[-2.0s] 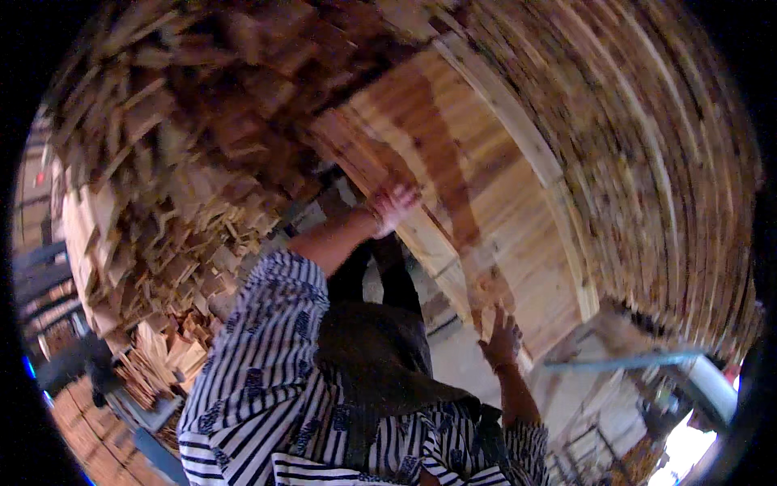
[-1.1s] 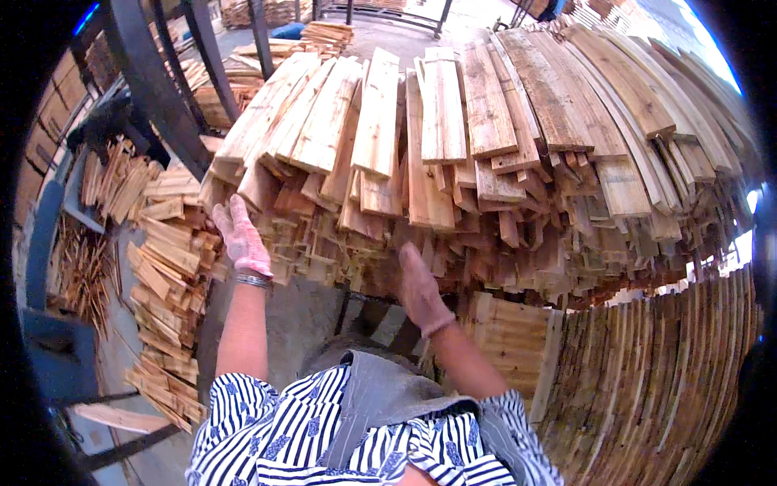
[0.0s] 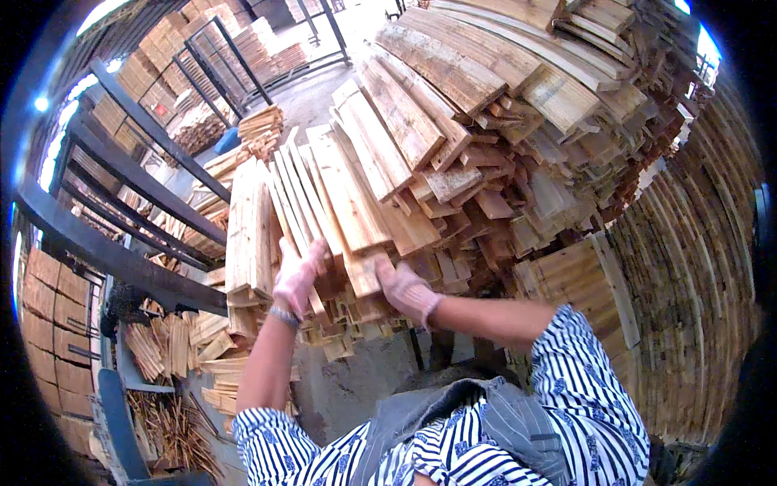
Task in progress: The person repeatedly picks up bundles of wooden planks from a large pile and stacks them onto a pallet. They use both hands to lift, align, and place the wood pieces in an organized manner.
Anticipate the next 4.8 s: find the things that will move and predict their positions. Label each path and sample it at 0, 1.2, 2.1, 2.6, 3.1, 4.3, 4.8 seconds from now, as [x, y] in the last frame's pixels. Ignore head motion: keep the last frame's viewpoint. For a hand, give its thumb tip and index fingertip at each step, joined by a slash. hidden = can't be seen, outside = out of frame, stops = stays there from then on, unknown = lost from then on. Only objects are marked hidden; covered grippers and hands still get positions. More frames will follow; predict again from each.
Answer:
bundle of wooden planks: [328, 204] [315, 283] [333, 151] [517, 212] [519, 334] [496, 283] [495, 284]
left hand: [322, 242]/[292, 240] [287, 287]/[294, 280] [303, 267]/[295, 240] [505, 220]/[511, 223] [518, 290]/[527, 283] [519, 248]/[523, 211] [506, 241]/[504, 225]
right hand: [379, 260]/[395, 270] [362, 287]/[359, 296] [434, 290]/[448, 175] [560, 280]/[596, 269] [583, 379]/[601, 376] [533, 286]/[554, 298] [519, 285]/[550, 287]

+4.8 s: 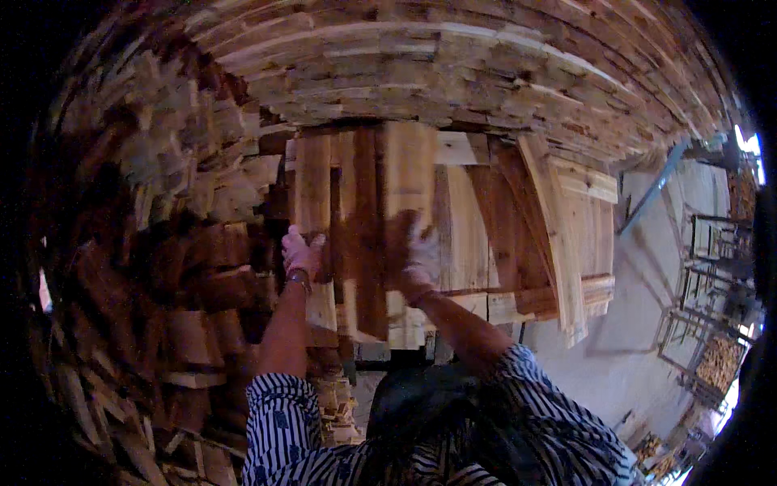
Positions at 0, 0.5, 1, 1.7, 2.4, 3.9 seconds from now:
bundle of wooden planks: [362, 231] [367, 231] [333, 228] [382, 230] [390, 234] [410, 233]
left hand: [319, 241]/[297, 233] [307, 238]/[288, 227] [283, 240]/[270, 232] [293, 240]/[281, 231] [365, 241]/[325, 222] [373, 244]/[320, 223]
right hand: [388, 260]/[410, 217] [411, 248]/[435, 212] [337, 248]/[358, 209] [508, 249]/[536, 224] [580, 252]/[608, 227] [476, 233]/[500, 205]

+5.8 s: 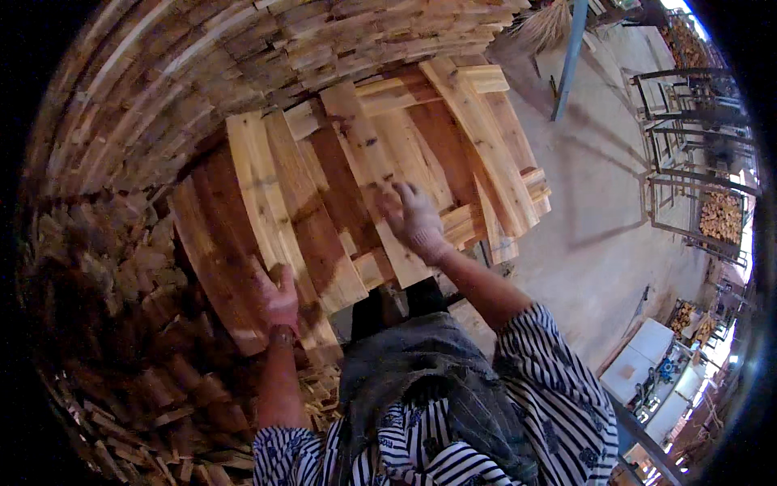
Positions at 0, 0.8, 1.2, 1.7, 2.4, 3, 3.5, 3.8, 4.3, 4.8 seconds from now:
bundle of wooden planks: [291, 225] [290, 213] [295, 211] [297, 216] [334, 204] [264, 262] stops
left hand: [298, 263]/[264, 255] [310, 267]/[261, 254] [310, 268]/[256, 252] [314, 262]/[275, 247] [360, 244]/[323, 222] [345, 245]/[317, 225] [368, 412]/[364, 406] outside outside outside
right hand: [385, 212]/[396, 189] [467, 176]/[488, 142] [383, 201]/[400, 175] [430, 182]/[465, 152] [433, 157]/[450, 135] [390, 279]/[381, 254] [394, 319]/[378, 309] [362, 435]/[342, 428] outside outside

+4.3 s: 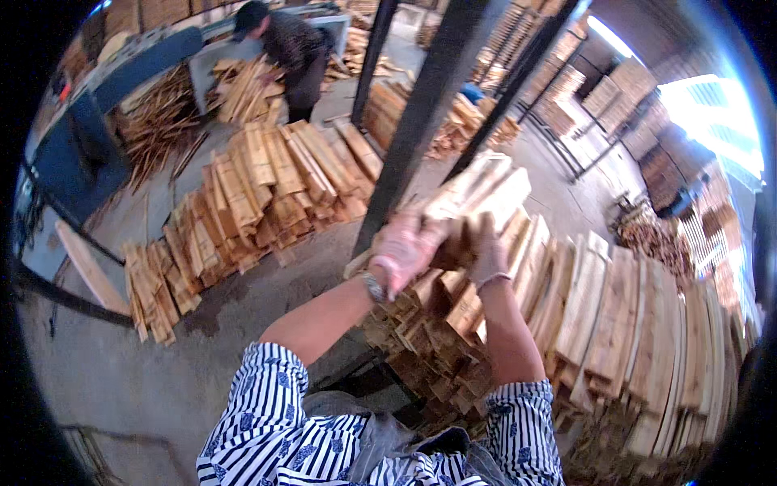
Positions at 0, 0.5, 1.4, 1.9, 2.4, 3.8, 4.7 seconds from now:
bundle of wooden planks: [459, 207] [480, 218] [472, 345] [546, 308] [632, 413] [536, 459] [559, 436]
left hand: [426, 213]/[415, 214] [466, 231]/[479, 228] [447, 328]/[445, 326] [525, 294]/[520, 290] [545, 411]/[564, 394] [519, 430]/[521, 429] [534, 417]/[547, 412]
right hand: [488, 214]/[473, 219] [517, 234]/[499, 238] [509, 392]/[503, 360] [535, 388]/[585, 354] [563, 460]/[599, 469] outside outside

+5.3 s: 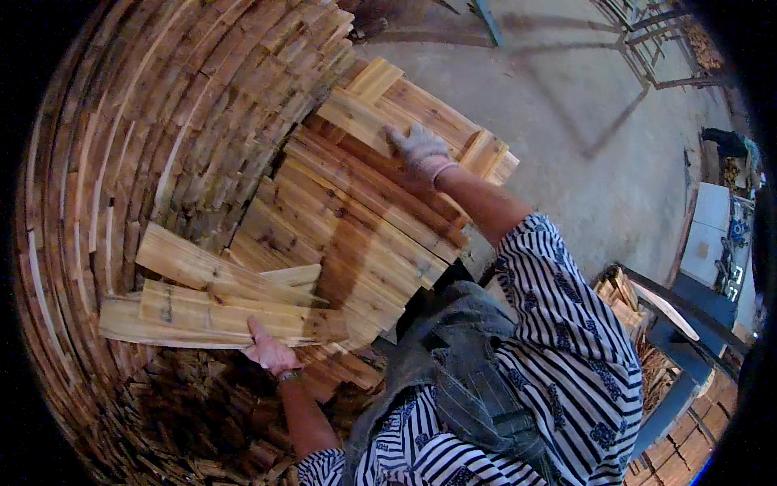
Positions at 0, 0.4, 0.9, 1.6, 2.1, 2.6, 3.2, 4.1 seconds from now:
bundle of wooden planks: [225, 301] [226, 308] [225, 313] [226, 307] [283, 252] [379, 209] [389, 234] [362, 243]
notched wooden plank: hidden hidden hidden hidden hidden hidden [369, 210] [358, 179]
left hand: [252, 327]/[245, 326] [254, 323]/[246, 328] [249, 336]/[247, 333] [263, 341]/[264, 333] [328, 300]/[318, 289] [403, 234]/[392, 241] [381, 294]/[354, 290] [297, 309]/[256, 301]
right hand: [398, 171]/[387, 136] [403, 142]/[402, 113] [414, 116]/[411, 95] [290, 266]/[269, 245] [315, 247]/[312, 238] [419, 201]/[412, 182] [407, 205]/[384, 181] [398, 176]/[361, 155]

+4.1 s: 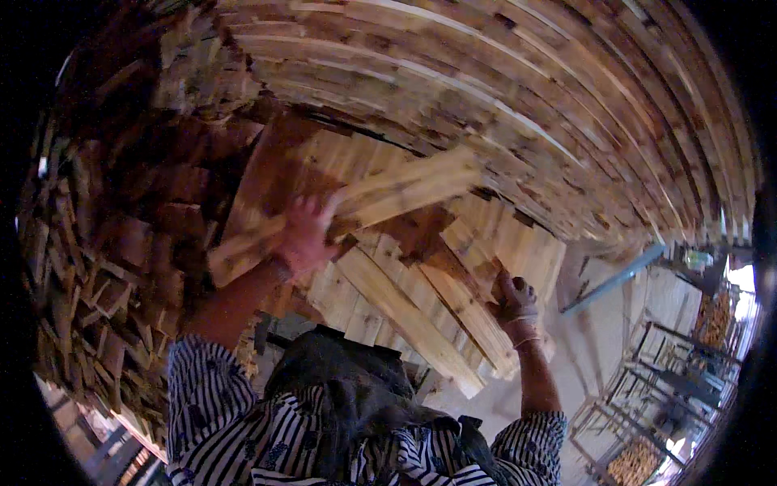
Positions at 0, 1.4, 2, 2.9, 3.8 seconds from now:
bundle of wooden planks: [431, 298] [439, 305] [459, 317] [451, 322] hidden
long wooden plank: [346, 213] [384, 169] [373, 159] stops
notched wooden plank: [492, 282] [465, 300] [478, 308] [477, 312] [471, 399]
narrow wooden plank: [410, 318] [410, 318] [410, 318] [410, 318] [395, 258]
left hand: [334, 240]/[337, 187] [352, 182]/[376, 143] [411, 340]/[433, 313] [477, 241]/[502, 218] [371, 283]/[365, 238]
right hand: [491, 309]/[504, 273] [482, 238]/[484, 216] [458, 324]/[482, 296] [452, 306]/[471, 282] [478, 397]/[473, 388]

